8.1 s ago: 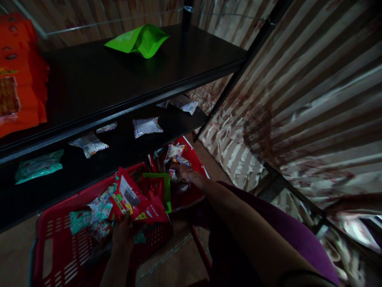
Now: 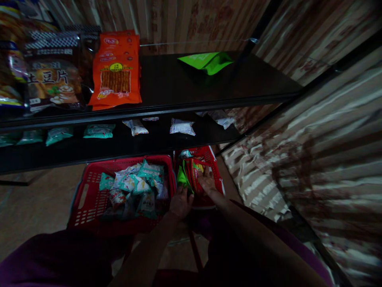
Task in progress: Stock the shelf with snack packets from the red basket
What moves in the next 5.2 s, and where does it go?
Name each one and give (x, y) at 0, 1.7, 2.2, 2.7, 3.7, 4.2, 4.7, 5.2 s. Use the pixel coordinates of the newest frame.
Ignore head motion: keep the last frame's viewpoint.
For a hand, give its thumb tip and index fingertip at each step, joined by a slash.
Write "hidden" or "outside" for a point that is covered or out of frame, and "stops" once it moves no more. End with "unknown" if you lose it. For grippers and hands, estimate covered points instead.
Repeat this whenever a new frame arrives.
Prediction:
left hand: (191, 194)/(188, 185) (177, 207)/(182, 196) unknown

